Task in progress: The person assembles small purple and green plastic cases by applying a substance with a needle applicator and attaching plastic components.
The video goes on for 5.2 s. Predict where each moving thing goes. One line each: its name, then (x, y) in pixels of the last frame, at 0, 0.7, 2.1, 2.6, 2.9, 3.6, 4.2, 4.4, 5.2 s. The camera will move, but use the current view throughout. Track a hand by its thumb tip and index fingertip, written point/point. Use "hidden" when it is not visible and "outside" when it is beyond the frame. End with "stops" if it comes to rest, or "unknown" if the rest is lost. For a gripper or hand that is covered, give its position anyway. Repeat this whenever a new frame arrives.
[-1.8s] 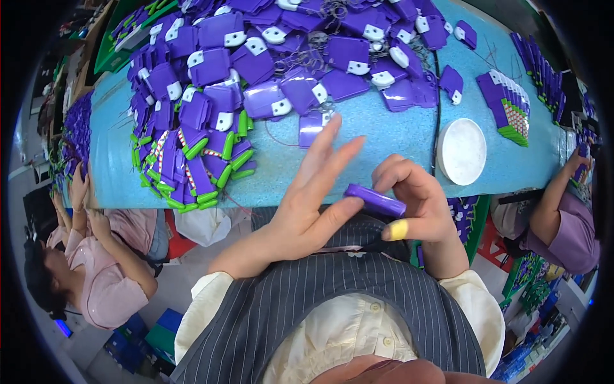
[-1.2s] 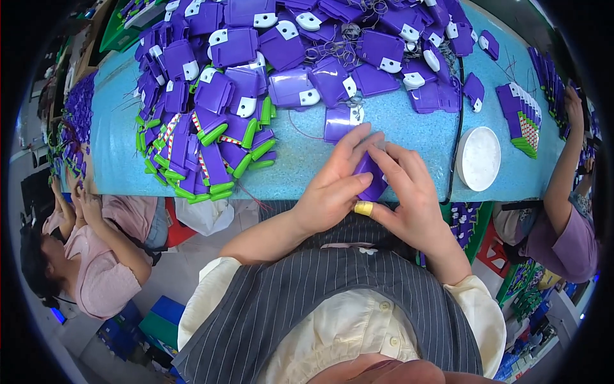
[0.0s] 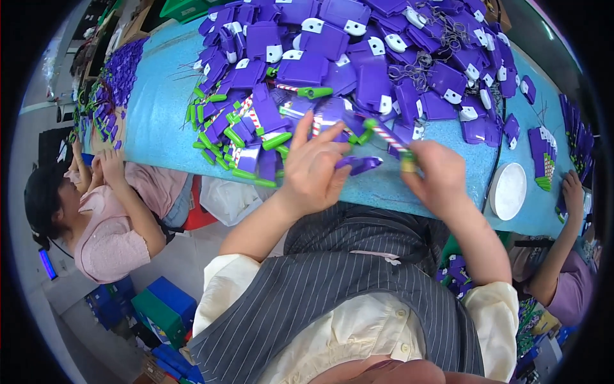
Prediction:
purple case base half: (358, 165) (371, 159) (373, 218) (424, 204) (415, 182) (406, 182) (402, 165) (402, 160) (400, 166)
purple striped wing with green tip: (386, 136) (381, 200) hidden hidden (417, 223) (408, 219) (409, 204) (412, 199) (410, 206)
left hand: (345, 161)/(335, 157) (359, 166)/(380, 150) (368, 226)/(380, 206) (419, 213)/(425, 188) (417, 204)/(425, 178) (409, 199)/(415, 176) (404, 182)/(409, 157) (403, 176)/(408, 151) (404, 184)/(408, 158)
right hand: (407, 164)/(407, 156) (385, 231)/(382, 222) (397, 199)/(390, 192) (434, 207)/(434, 187) (428, 200)/(428, 186) (470, 102)/(472, 98) (457, 175)/(463, 163) (489, 173)/(499, 164) (477, 174)/(486, 172)

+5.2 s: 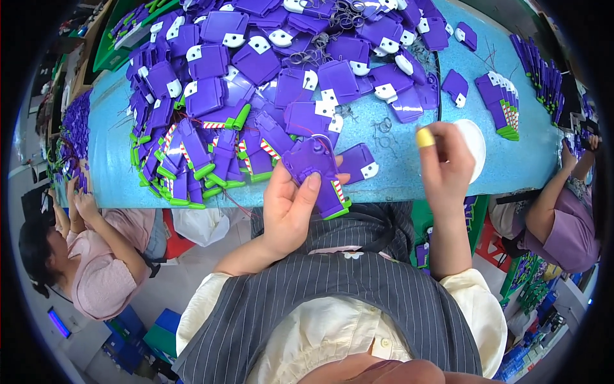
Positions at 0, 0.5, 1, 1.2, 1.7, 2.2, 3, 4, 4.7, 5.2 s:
purple case base half: (310, 160) (268, 173) (332, 161) (358, 178) (374, 191) (377, 201) (333, 196) (359, 207) (359, 201) (349, 180)
purple cover with white corner: (357, 163) (357, 163) (357, 163) (357, 163) (357, 163) (357, 163) (357, 163) (368, 205) (368, 207) (354, 180)
purple striped wing with green tip: (331, 198) (291, 206) (349, 195) (361, 221) (365, 228) (364, 248) (346, 238) (361, 244) (362, 238) (372, 207)
small metal spring: hidden hidden (469, 159) (476, 166) (393, 196) (398, 198) (342, 185) hidden hidden hidden
left hand: (317, 177)/(319, 149) (270, 189)/(275, 161) (334, 178)/(341, 150) (355, 199)/(366, 167) (363, 212)/(380, 185) (364, 224)/(383, 201) (332, 216)/(339, 183) (364, 236)/(376, 202) (363, 220)/(367, 205) (352, 193)/(354, 176)
right hand: (412, 143)/(422, 137) (421, 149)/(421, 144) (481, 169)/(483, 162) (482, 180)/(485, 176) (404, 204)/(406, 196) (423, 203)/(415, 186) (384, 170)/(402, 174) (378, 208)/(374, 183) (381, 205)/(393, 201) (378, 223)/(382, 209)

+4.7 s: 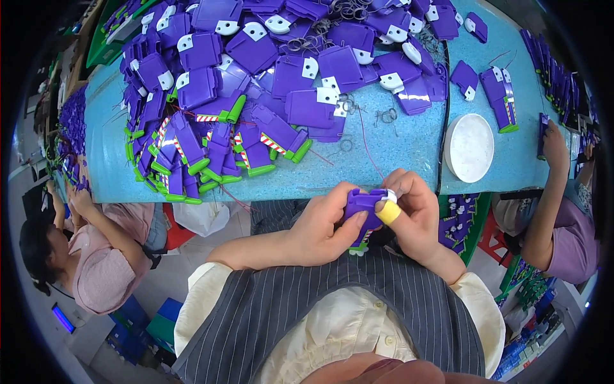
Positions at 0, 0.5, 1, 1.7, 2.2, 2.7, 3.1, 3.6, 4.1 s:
purple case base half: (361, 198) (350, 177) (373, 190) (519, 108) hidden hidden hidden hidden hidden
purple cover with white corner: (369, 205) (355, 177) (375, 190) (520, 108) stops
purple striped wing with green tip: (363, 236) (373, 205) hidden hidden (517, 139) stops
purple case base half: hidden hidden hidden (344, 158) (365, 187) (363, 184) (258, 148) (316, 131) (346, 124)
purple cover with white corner: (311, 108) (311, 108) (311, 108) (342, 154) (362, 185) (373, 193) (390, 152) stops
purple striped wing with green tip: (280, 132) (280, 132) (280, 132) (280, 132) (280, 132) (280, 132) (308, 149) (350, 175) (327, 180)
left hand: (364, 218)/(369, 202) (353, 192)/(356, 174) (366, 199)/(366, 168) (333, 156)/(335, 138) (345, 173)/(379, 167) (340, 196)/(349, 166) (240, 152)/(260, 141) (298, 135)/(318, 120) (335, 125)/(358, 117)
right hand: (383, 204)/(396, 199) (379, 222)/(384, 207) (397, 197)/(401, 181) (515, 119)/(532, 112) (352, 207)/(382, 140) (372, 210)/(389, 165) (312, 190)/(305, 130) (372, 202)/(362, 177) (338, 228)/(327, 210)

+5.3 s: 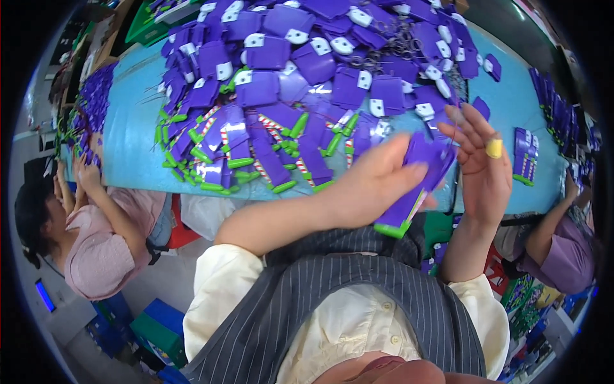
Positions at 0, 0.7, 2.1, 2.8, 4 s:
purple case base half: (429, 158) (384, 199) (373, 187) (372, 201) (405, 191)
purple striped wing with green tip: (401, 209) (382, 238) (378, 220) (364, 235) (401, 227)
left hand: (423, 163)/(432, 152) (381, 214)/(392, 188) (374, 206)/(376, 183) (372, 214)/(381, 198) (402, 206)/(413, 187)
right hand: (488, 135)/(460, 110) (408, 203)/(419, 195) (387, 203)/(383, 177) (400, 206)/(393, 208) (497, 196)/(502, 198)

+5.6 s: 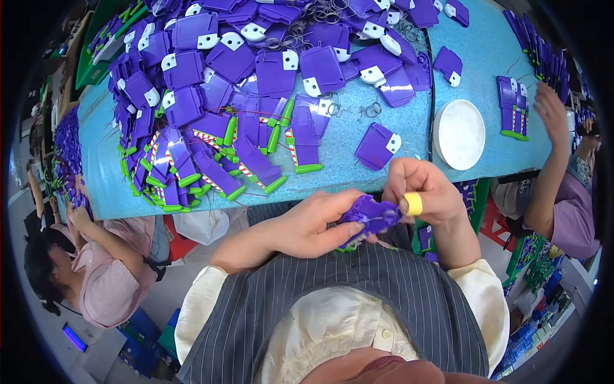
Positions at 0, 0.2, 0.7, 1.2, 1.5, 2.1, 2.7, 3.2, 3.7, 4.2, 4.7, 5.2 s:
purple case base half: (372, 214) (369, 204) (346, 168) (342, 167) (332, 171) (341, 200) (352, 193) (349, 193) (342, 178) (527, 118) hidden hidden
purple cover with white corner: (378, 146) (378, 146) (378, 146) (378, 146) (378, 146) (368, 199) (362, 193) (356, 196) (348, 178) (530, 118) (497, 106) (497, 106)
purple striped wing with green tip: (351, 240) (350, 233) (346, 216) (352, 207) (343, 213) (346, 245) (351, 238) (358, 215) (365, 203) (512, 151) (496, 137) (496, 137)
small metal spring: (391, 216) (384, 200) (362, 157) (355, 157) (343, 162) hidden hidden hidden hidden hidden hidden hidden
purple case base half: hidden hidden hidden hidden hidden hidden hidden hidden hidden hidden (395, 176) (335, 171)
purple cover with white corner: (321, 70) (321, 70) (321, 70) (321, 70) (321, 70) (321, 70) (321, 70) (321, 70) (321, 70) (322, 61) (398, 179) (353, 192)
left hand: (360, 236)/(377, 222) (355, 219)/(368, 199) (353, 197)/(367, 174) (344, 189)/(343, 158) (332, 190)/(336, 159) (350, 226)/(358, 188) (356, 212)/(359, 191) (354, 205)/(359, 190) (343, 189)/(347, 171) (368, 116)/(340, 76) (356, 155)/(365, 129) (321, 191)/(323, 156)
right hand: (404, 211)/(405, 199) (397, 196)/(403, 183) (402, 167)/(387, 162) (355, 178)/(355, 161) (351, 186)/(354, 168) (382, 197)/(376, 173) (372, 193)/(372, 170) (368, 207)/(379, 186) (368, 205)/(371, 196) (524, 136)/(515, 130) (445, 204)/(429, 137) (351, 207)/(363, 156)

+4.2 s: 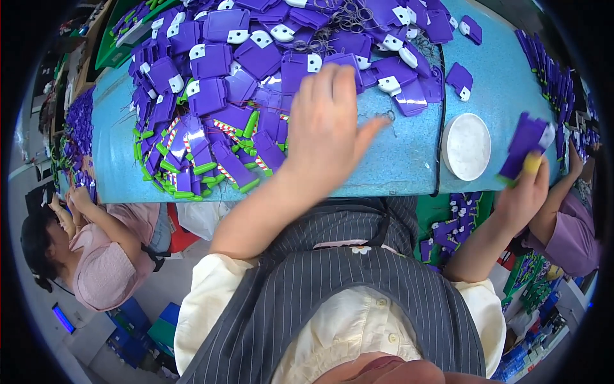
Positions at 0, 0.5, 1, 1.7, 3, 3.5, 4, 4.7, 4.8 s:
purple cover with white corner: (533, 134) (503, 122) stops
purple striped wing with green tip: (515, 165) (501, 151) stops
purple case base half: hidden (408, 177) (349, 172) (299, 155) (344, 178) (348, 186) (352, 190) stops
purple cover with white corner: (345, 67) (411, 180) (366, 193) (374, 148) stops
purple striped wing with green tip: (321, 141) (321, 141) (321, 141) (356, 174) (344, 205) hidden hidden hidden hidden
left hand: (384, 123)/(362, 83) (373, 156)/(384, 132) (334, 190)/(338, 157) (283, 153)/(305, 142) (341, 192)/(343, 172) (345, 201)/(346, 172) (346, 206)/(349, 173) (342, 204)/(349, 174) (340, 203)/(348, 173)
right hand: (527, 151)/(519, 145) (452, 208)/(440, 145) (360, 208)/(377, 159) (369, 212)/(367, 184) (377, 178)/(379, 163) (368, 174)/(378, 166) (367, 185)/(378, 175) (370, 183)/(378, 181) (368, 184)/(376, 182)

